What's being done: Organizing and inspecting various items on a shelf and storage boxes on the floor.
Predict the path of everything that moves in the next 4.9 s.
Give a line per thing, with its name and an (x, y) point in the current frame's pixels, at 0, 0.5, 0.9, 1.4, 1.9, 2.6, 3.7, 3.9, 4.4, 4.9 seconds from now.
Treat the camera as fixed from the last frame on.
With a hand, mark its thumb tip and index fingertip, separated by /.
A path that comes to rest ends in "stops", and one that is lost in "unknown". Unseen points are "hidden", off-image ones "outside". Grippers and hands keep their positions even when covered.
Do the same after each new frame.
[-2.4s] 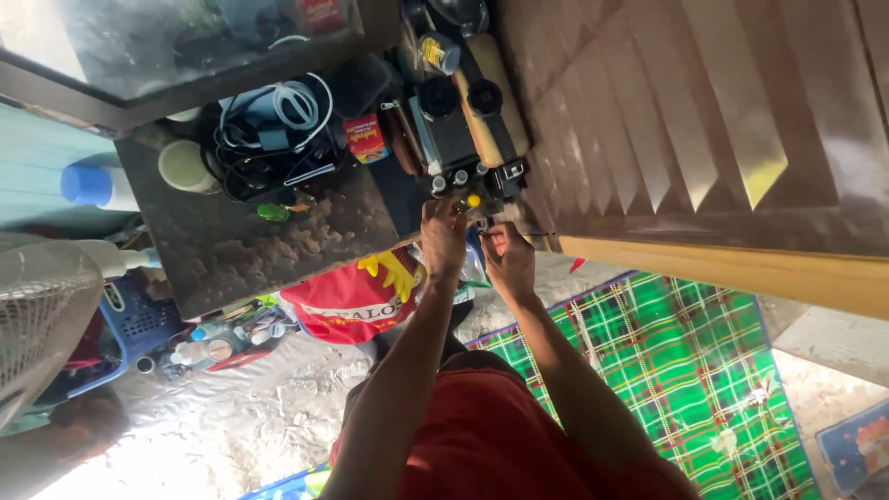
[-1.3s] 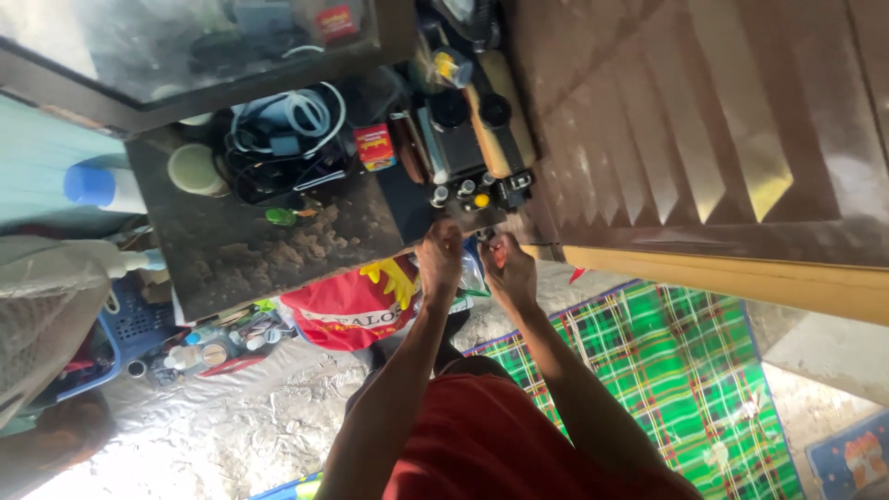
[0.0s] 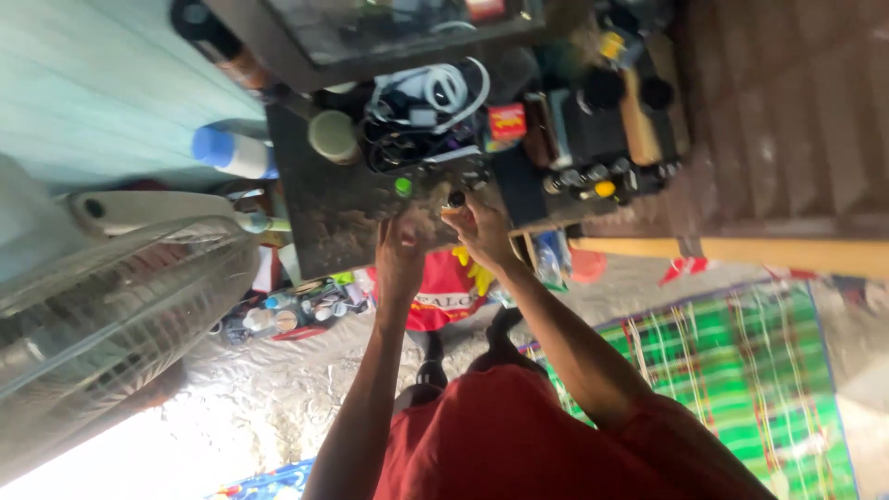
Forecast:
small green-capped bottle: (404, 187) (404, 187) (404, 187) (404, 187) (404, 187) (425, 196) (607, 208) (606, 207) (567, 226) (536, 227)
small black-capped glass bottle: (456, 203) (565, 212) (567, 207) (558, 202) (551, 184) stops
left hand: (426, 234)/(413, 211) (568, 220)/(568, 205) (585, 210)/(583, 202) (578, 202)/(578, 200) (545, 216)/(543, 206) (430, 204)/(418, 187) (580, 203)/(577, 194) (574, 211)/(570, 201) (594, 244)/(579, 195) (543, 243)/(535, 202)
right hand: (436, 215)/(448, 212) (591, 232)/(597, 210) (591, 219)/(597, 204) (584, 215)/(585, 196) (542, 235)/(543, 226) (489, 237)/(489, 221) (604, 211)/(619, 207) (602, 209)/(617, 207) (593, 260)/(610, 228) (559, 261)/(568, 236)

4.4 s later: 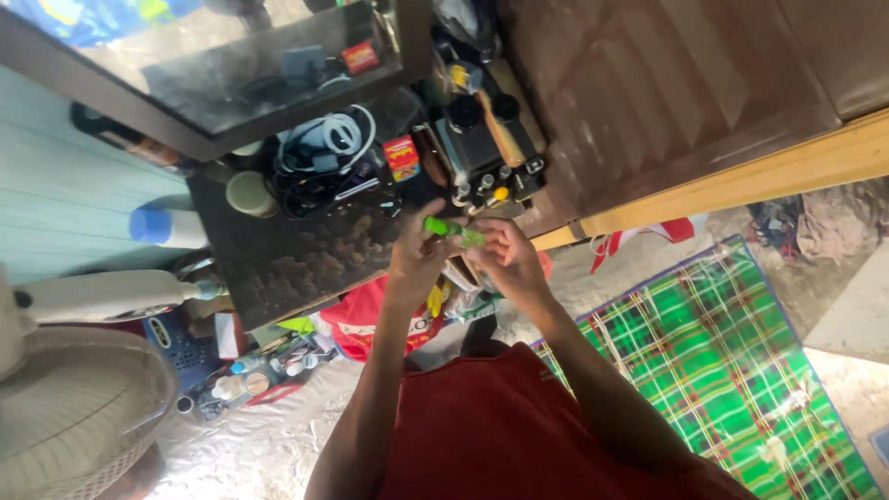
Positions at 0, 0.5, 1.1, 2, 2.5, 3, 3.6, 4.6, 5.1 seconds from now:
small green-capped bottle: (453, 231) (423, 236) (512, 218) (496, 207) stops
left hand: (461, 239)/(442, 201) (419, 247)/(406, 213) (473, 231)/(470, 223) (323, 241)/(325, 236) (318, 219)/(310, 223) (286, 249)/(288, 241) (266, 240)/(277, 228) (348, 229)/(353, 221) (376, 196)/(381, 203)
right hand: (467, 253)/(480, 224) (436, 261)/(443, 237) (503, 222)/(513, 215) (378, 233)/(376, 221) (334, 227)/(332, 205) (321, 216)/(325, 213) (317, 218)/(305, 215) (387, 205)/(379, 204) (419, 220)/(409, 216)

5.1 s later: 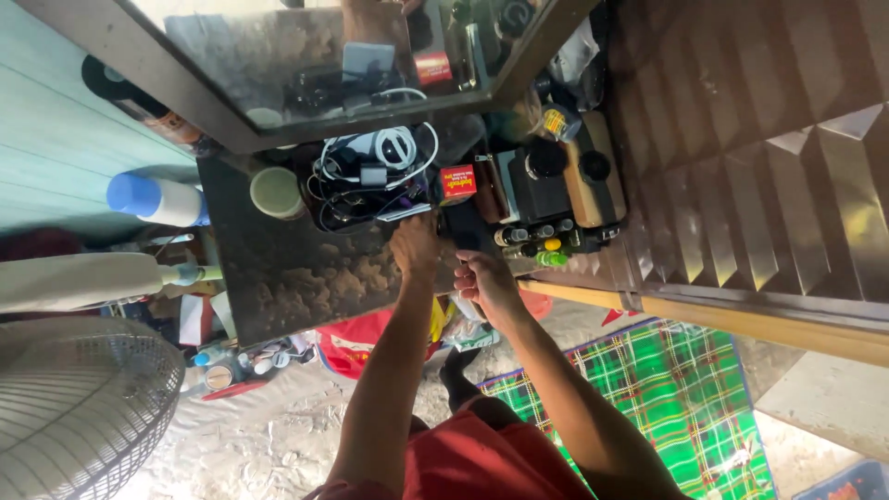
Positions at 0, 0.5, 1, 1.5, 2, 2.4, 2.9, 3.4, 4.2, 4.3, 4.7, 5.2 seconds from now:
left hand: (426, 223)/(428, 230) (404, 237)/(403, 243) (292, 248)/(299, 238) (266, 212)/(276, 198) (311, 251)/(312, 227) (345, 252)/(350, 228) (342, 268)/(336, 234) (341, 277)/(312, 242) (343, 271)/(312, 230) (340, 274)/(307, 233) (433, 210)/(428, 185) (472, 201)/(470, 164)
right hand: (472, 261)/(460, 253) (450, 265)/(441, 260) (364, 244)/(354, 239) (337, 195)/(335, 180) (415, 264)/(409, 243) (458, 246)/(450, 226) (450, 266)/(440, 246) (438, 272)/(446, 237) (429, 252)/(428, 208) (436, 252)/(435, 215) (490, 223)/(490, 197) (522, 243)/(515, 214)

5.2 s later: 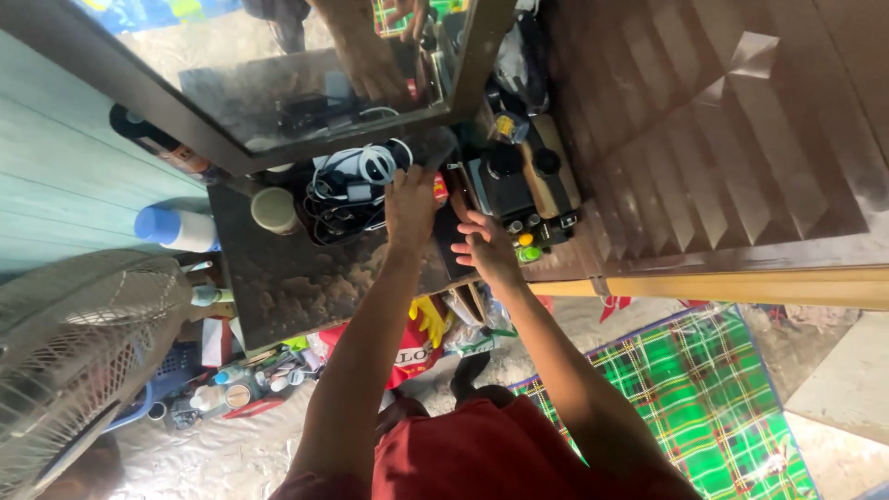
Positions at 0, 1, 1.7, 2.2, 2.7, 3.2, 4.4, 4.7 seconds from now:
left hand: (438, 204)/(432, 171) (243, 239)/(220, 229) (234, 239)/(224, 232) (307, 301)/(291, 271) (364, 292)/(342, 276) (420, 322)/(429, 308) (481, 271)/(474, 258) (482, 255)/(476, 241)
right hand: (477, 234)/(472, 210) (319, 256)/(311, 236) (293, 251)/(292, 249) (289, 294)/(294, 270) (378, 324)/(352, 312) (486, 330)/(468, 320) (562, 306)/(556, 287) (560, 296)/(558, 276)

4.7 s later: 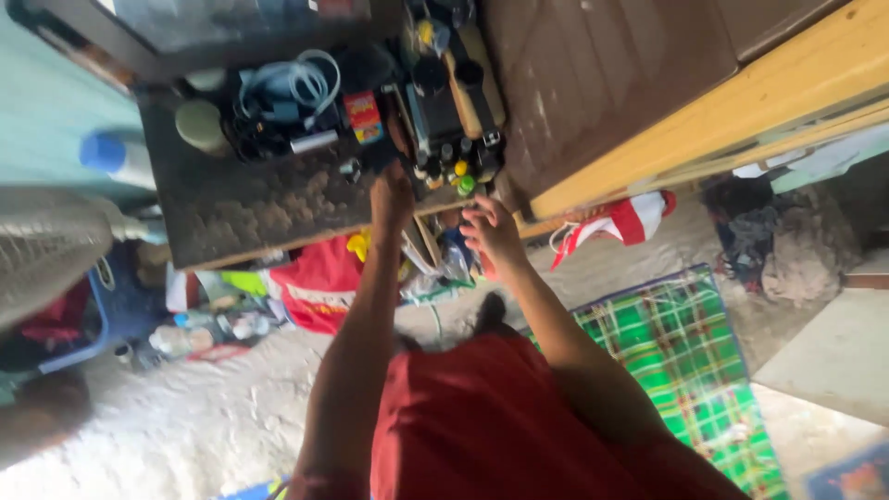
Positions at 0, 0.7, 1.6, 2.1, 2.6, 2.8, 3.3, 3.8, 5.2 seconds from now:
left hand: (403, 184)/(402, 172) (416, 181)/(406, 163) (408, 181)/(405, 171) (417, 194)/(415, 189) (458, 211)/(467, 205) (465, 210)/(475, 203) (463, 207)/(471, 200) (451, 209)/(459, 203) (443, 182)/(435, 175)
right hand: (475, 223)/(479, 208) (482, 212)/(487, 192) (481, 210)/(487, 194) (472, 217)/(480, 199) (478, 225)/(485, 197) (479, 227)/(486, 197) (478, 226)/(485, 194) (478, 230)/(482, 202) (466, 209)/(457, 175)

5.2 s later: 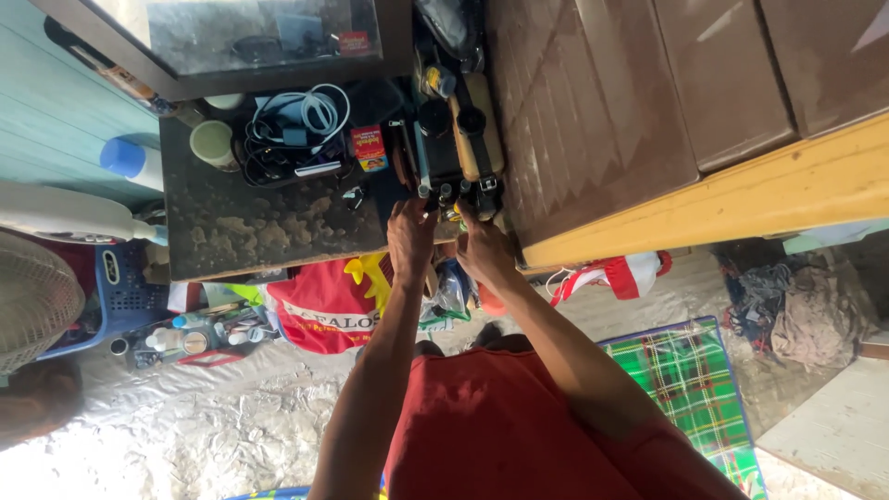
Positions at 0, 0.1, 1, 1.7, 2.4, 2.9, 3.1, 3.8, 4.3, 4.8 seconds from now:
right hand: (457, 240)/(452, 205) (458, 240)/(452, 204) (459, 243)/(454, 206) (460, 246)/(454, 208) (461, 249)/(453, 211) (461, 250)/(453, 210) (459, 250)/(451, 210) (455, 231)/(458, 209) (450, 213)/(455, 207) (456, 232)/(470, 201)

